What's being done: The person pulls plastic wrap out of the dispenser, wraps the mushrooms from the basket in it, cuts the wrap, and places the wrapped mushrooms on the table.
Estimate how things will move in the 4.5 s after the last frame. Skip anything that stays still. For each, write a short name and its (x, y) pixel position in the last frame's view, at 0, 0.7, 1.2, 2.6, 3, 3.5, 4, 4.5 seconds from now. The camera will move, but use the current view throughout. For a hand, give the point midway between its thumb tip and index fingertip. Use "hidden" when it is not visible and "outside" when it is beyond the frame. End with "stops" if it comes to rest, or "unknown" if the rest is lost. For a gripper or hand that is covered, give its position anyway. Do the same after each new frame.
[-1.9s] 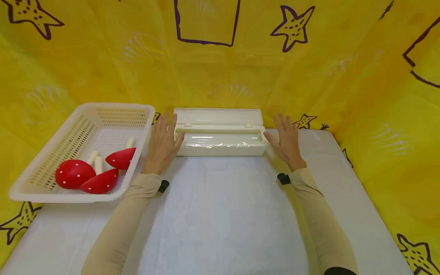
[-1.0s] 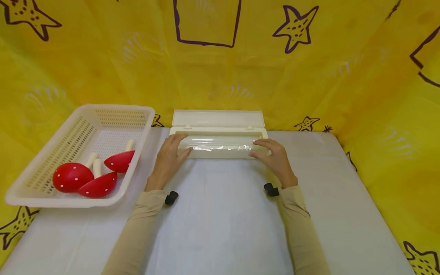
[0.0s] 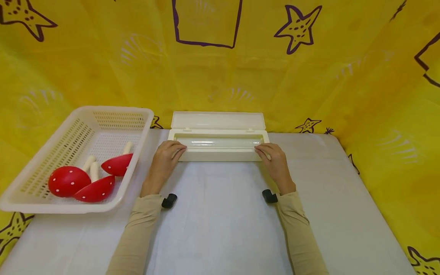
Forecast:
clear plastic wrap sheet: (220, 146) (221, 145) (220, 144) (221, 143) (221, 143) (222, 143) (222, 138) (221, 134)
left hand: (182, 150) (181, 148) (180, 146) (176, 142) (177, 141) (176, 142) (177, 133) (177, 126)
right hand: (254, 150) (255, 148) (256, 147) (260, 143) (260, 143) (261, 142) (261, 134) (261, 128)

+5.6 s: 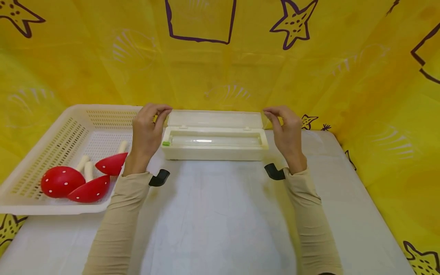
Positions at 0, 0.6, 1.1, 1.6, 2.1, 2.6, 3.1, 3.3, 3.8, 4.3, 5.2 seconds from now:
clear plastic wrap sheet: (217, 125) (216, 122) (217, 120) (218, 119) (219, 128) (219, 150) (219, 176) (219, 186) (217, 196) (215, 199) (215, 202)
white plastic wrap dispenser: (215, 139) (215, 139) (215, 139) (215, 139) (215, 151) stops
left hand: (165, 110) (160, 103) (157, 98) (153, 93) (153, 103) (148, 149) (154, 197) (154, 213) (158, 235) (165, 243) (169, 240)
right hand: (264, 111) (268, 107) (272, 103) (277, 101) (282, 111) (285, 149) (283, 191) (280, 207) (271, 227) (264, 241) (258, 240)

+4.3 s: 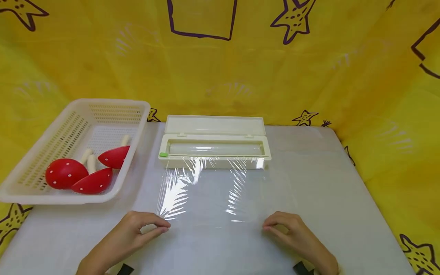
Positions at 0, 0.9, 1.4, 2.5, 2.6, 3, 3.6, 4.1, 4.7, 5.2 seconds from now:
red spotted toy mushroom: (93, 177) (93, 177) (93, 177) (93, 177) (95, 174) (96, 175) (100, 177) (91, 169) (115, 153) (158, 160)
left hand: (165, 234) (169, 232) (168, 236) (96, 178) (95, 177) (94, 177) (94, 181) (79, 177) (97, 168) (140, 180)
right hand: (263, 233) (257, 232) (255, 229) stops

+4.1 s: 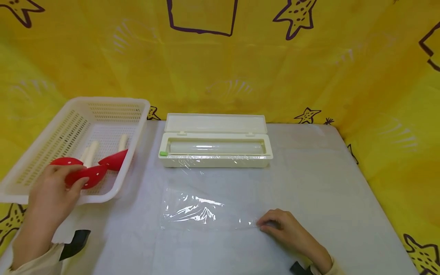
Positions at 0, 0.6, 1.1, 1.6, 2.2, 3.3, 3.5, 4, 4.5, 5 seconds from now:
red spotted toy mushroom: (88, 170) (110, 157) (156, 163) (190, 173) (208, 184) (209, 190) stops
left hand: (78, 177) (95, 169) (139, 181) (174, 190) (191, 197) (196, 198) (197, 197) (194, 193) (179, 210) (169, 223)

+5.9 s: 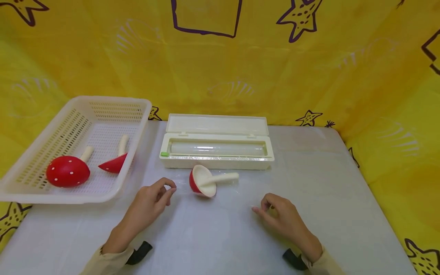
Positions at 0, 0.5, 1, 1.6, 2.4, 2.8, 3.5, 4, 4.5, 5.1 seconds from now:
red spotted toy mushroom: (208, 181) (208, 178) (207, 179) (208, 179) (211, 184) (209, 181) (215, 169) (215, 168) (218, 167) (213, 147)
clear plastic wrap sheet: (220, 183) (220, 179) (219, 179) (218, 179) (222, 182) (221, 179) (226, 171) (225, 171) (229, 169) (224, 152)
left hand: (172, 193) (175, 175) (184, 168) (189, 170) (193, 172) (189, 169) (202, 178) (205, 172) (207, 169) (206, 152)
right hand: (258, 213) (255, 194) (242, 176) (228, 178) (231, 187) (234, 187) (237, 179) (235, 177) (235, 178) (236, 154)

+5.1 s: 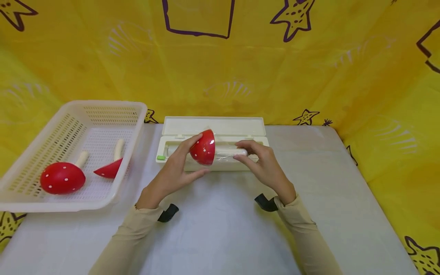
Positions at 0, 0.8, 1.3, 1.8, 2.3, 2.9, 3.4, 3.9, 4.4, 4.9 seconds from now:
red spotted toy mushroom: (210, 149) (209, 141) (210, 134) (209, 123) (209, 119) (209, 114) (210, 108) (212, 127) (217, 159) (226, 190)
clear plastic wrap sheet: (221, 154) (220, 146) (221, 139) (220, 130) (219, 126) (220, 123) (221, 119) (224, 133) (230, 160) (237, 185)
white plastic wrap dispenser: (214, 148) (214, 148) (215, 146) (215, 144) (213, 152) (212, 155) (213, 156) (214, 157) (212, 165) (214, 165)
left hand: (203, 154) (203, 143) (202, 137) (201, 126) (200, 121) (199, 116) (200, 109) (203, 124) (209, 160) (206, 179)
right hand: (233, 155) (230, 148) (230, 141) (230, 129) (230, 124) (230, 118) (233, 113) (238, 125) (245, 159) (248, 189)

